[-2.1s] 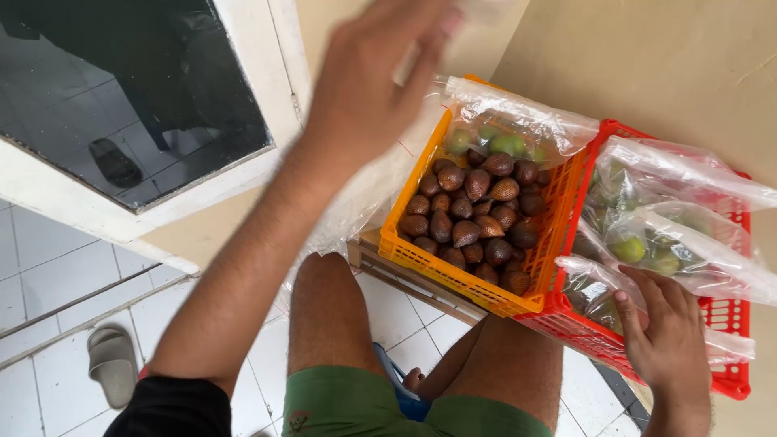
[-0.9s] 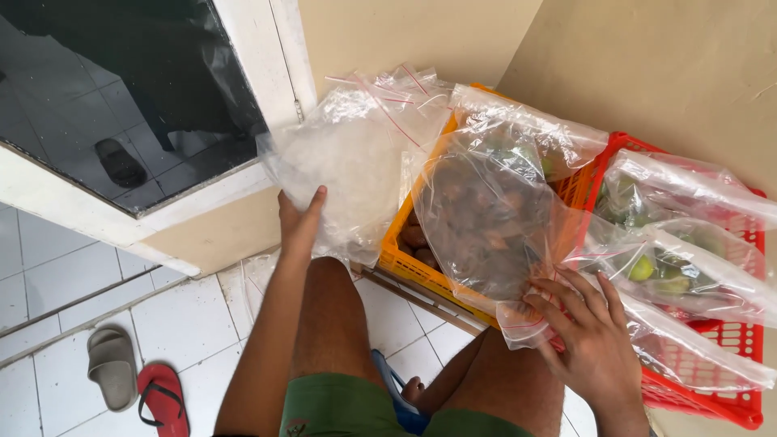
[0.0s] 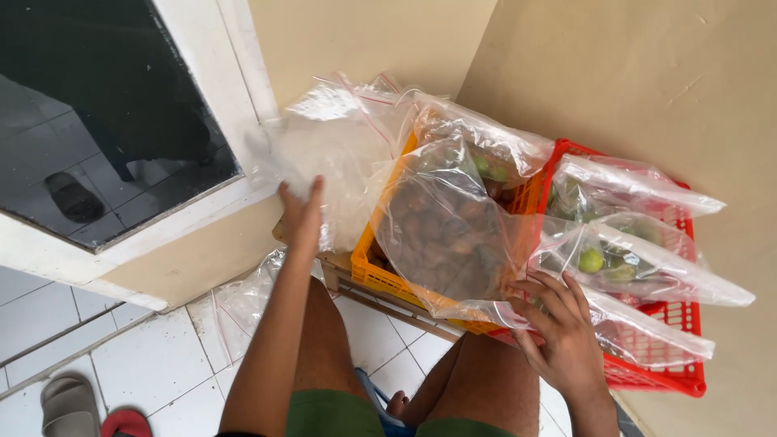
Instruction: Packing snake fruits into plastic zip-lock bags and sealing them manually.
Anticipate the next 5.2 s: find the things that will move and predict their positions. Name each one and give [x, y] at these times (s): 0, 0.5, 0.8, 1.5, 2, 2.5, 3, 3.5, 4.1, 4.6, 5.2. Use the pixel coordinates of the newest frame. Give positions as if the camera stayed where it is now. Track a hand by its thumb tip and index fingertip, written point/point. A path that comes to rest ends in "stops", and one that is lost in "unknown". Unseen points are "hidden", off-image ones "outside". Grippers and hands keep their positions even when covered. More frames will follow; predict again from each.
clear zip-lock bag: [455, 234] [456, 238] [454, 238] [460, 236] [480, 247] [455, 270] [433, 335] [422, 348] outside [483, 224] [495, 223]
pile of empty zip-lock bags: [330, 158] [317, 173] [321, 163] [316, 172] stops
left hand: [320, 178]/[282, 182] [330, 204]/[269, 170] [340, 200]/[358, 170] [360, 171]/[372, 167] [474, 319]/[478, 276] [406, 333]/[449, 336] [365, 369]/[366, 395] [390, 359]/[345, 386] unknown
right hand: [511, 321]/[511, 308] [507, 319]/[505, 303] [506, 319]/[502, 302] [511, 318]/[505, 301] [552, 320]/[549, 308] [479, 373]/[474, 322] [477, 358]/[480, 352] outside [721, 319]/outside [511, 266]/[526, 238] [565, 256]/[541, 254]

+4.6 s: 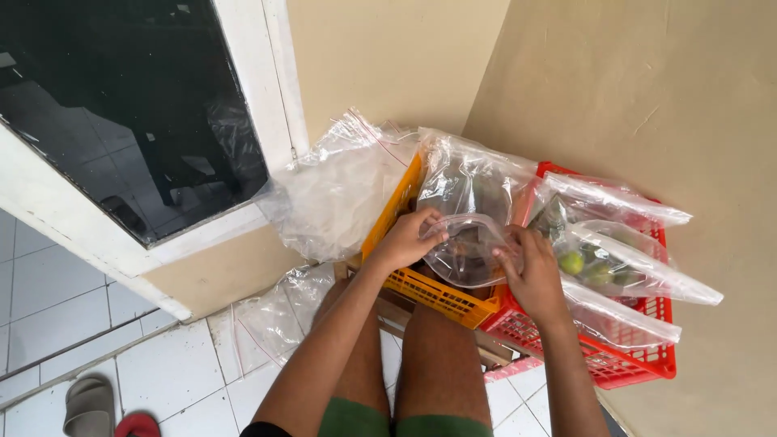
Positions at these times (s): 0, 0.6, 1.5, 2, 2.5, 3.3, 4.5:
clear zip-lock bag: [469, 218] [476, 213] [480, 206] [475, 203] [467, 197] [470, 201] [491, 203]
left hand: [447, 239]/[441, 223] [425, 212]/[441, 226] [423, 202]/[431, 204] [421, 199]/[422, 206] [398, 184]/[401, 192] [412, 190]/[414, 184] [439, 227]/[427, 213]
right hand: [492, 254]/[506, 232] [535, 241]/[514, 237] [539, 237]/[541, 211] [541, 235]/[536, 235] [538, 246]/[524, 248] [538, 254]/[541, 248] [542, 259]/[573, 256]

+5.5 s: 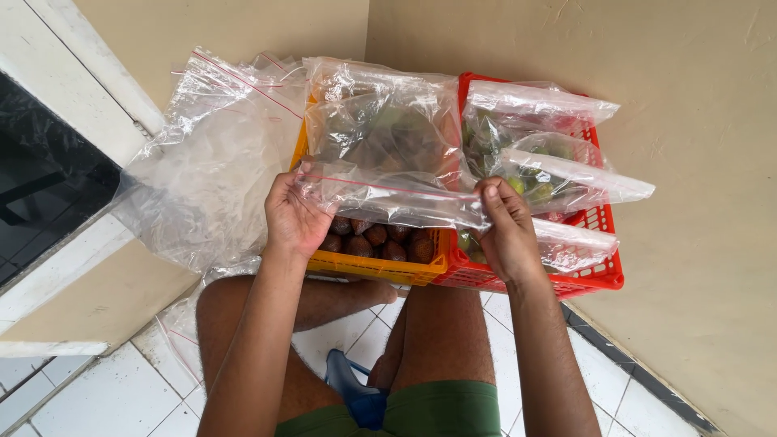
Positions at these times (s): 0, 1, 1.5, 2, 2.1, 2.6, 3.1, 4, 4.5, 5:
clear zip-lock bag: [388, 168] [392, 177] [393, 182] [369, 222] [370, 231] [368, 232] [372, 254] [391, 229] [384, 192] [370, 244]
left hand: [302, 171]/[307, 156] [310, 184]/[293, 168] [331, 189]/[327, 183] [312, 269]/[291, 245] [309, 275]/[294, 262] [300, 278]/[302, 280] [321, 296]/[330, 291] [344, 275]/[352, 263] [316, 251]/[328, 235] [323, 255]/[327, 268]
right hand: [499, 185]/[485, 191] [508, 215]/[511, 186] [473, 203]/[477, 194] [454, 264]/[447, 230] [438, 274]/[434, 241] [469, 264]/[469, 256] [486, 264]/[468, 255] [549, 254]/[526, 237] [451, 262]/[443, 245] [466, 251]/[458, 270]

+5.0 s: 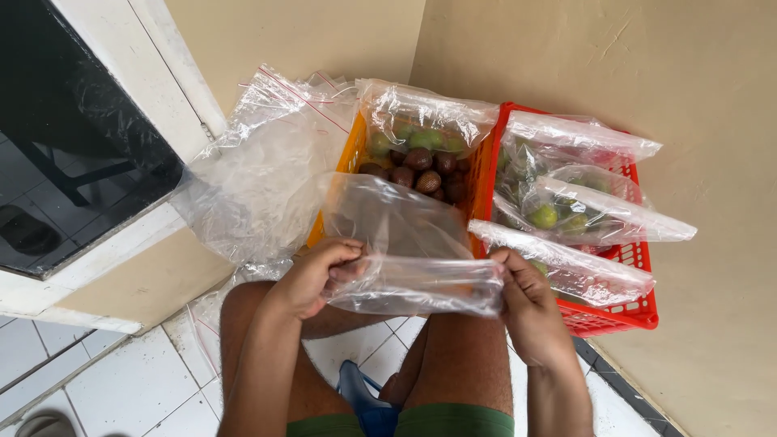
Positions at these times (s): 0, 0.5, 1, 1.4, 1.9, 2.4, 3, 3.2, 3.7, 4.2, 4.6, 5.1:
clear zip-lock bag: [403, 249] [407, 221] [399, 240] [377, 260] [407, 257] [396, 240] [403, 276] [408, 279] [410, 232] [404, 265] [384, 274] [398, 261]
left hand: [357, 255]/[360, 268] [337, 226]/[344, 218] [327, 235]/[341, 241] [272, 232]/[285, 229] [367, 313]/[333, 239] [351, 240]/[336, 224] [349, 296]/[355, 306] [325, 266]/[336, 239] [318, 254]/[323, 255] [319, 258]/[331, 255] [263, 292]/[297, 242] [334, 291]/[351, 258]
right hand: [495, 265]/[487, 283] [503, 258]/[487, 242] [510, 263]/[512, 251] [455, 300]/[474, 329] [469, 307]/[501, 269] [451, 269]/[464, 233] [497, 276]/[480, 278] [484, 282]/[468, 294] [518, 272]/[511, 263] [506, 269]/[500, 261] [484, 330]/[469, 287] [473, 318]/[444, 303]

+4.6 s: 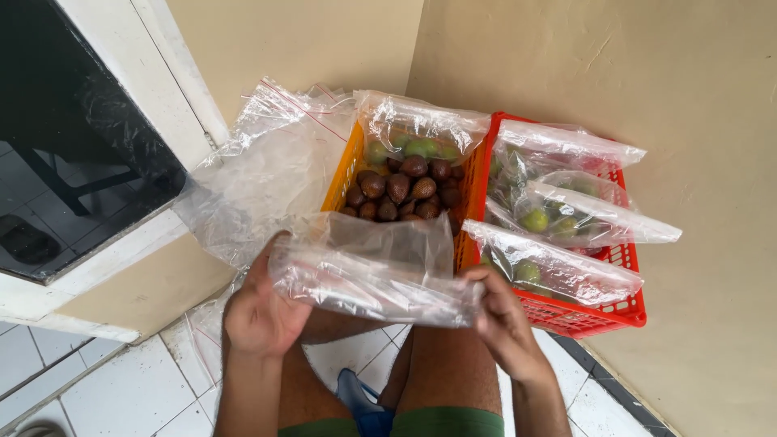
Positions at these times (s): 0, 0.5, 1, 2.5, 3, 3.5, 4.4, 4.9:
clear zip-lock bag: [379, 269] [392, 257] [416, 247] [420, 249] [426, 250] [415, 245] [415, 245] [400, 256]
left hand: [264, 284]/[297, 239] [331, 285]/[348, 255] [371, 287]/[358, 261] [342, 255]/[345, 234] [337, 262]/[337, 234] [317, 248]/[293, 242] [340, 240]/[359, 212] [300, 250]/[300, 221]
right hand: [475, 322]/[461, 283] [463, 309]/[437, 299] [487, 304]/[476, 278] [503, 266]/[534, 255] [510, 274]/[530, 260] [476, 265]/[522, 267] [488, 245]/[475, 235] [496, 279]/[508, 256]

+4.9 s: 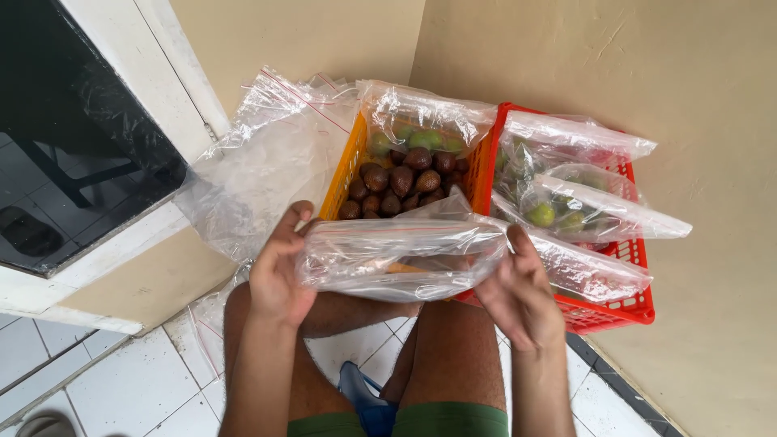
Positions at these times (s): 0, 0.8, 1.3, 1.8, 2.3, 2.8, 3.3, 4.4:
clear zip-lock bag: [407, 250] [406, 248] [392, 249] [402, 237] [412, 168] [406, 181] [409, 180] [412, 164]
left hand: [304, 244]/[305, 214] [353, 277]/[309, 264] [331, 225]/[303, 244] [334, 217]/[317, 232] [348, 177]/[347, 149] [350, 182]/[347, 154] [357, 182]/[354, 154] [375, 187]/[390, 127]
right hand: [504, 275]/[517, 251] [461, 254]/[487, 236] [468, 253]/[478, 254] [481, 239]/[492, 231] [467, 163]/[460, 129] [459, 179]/[447, 157] [463, 174]/[452, 147] [458, 164]/[437, 133]

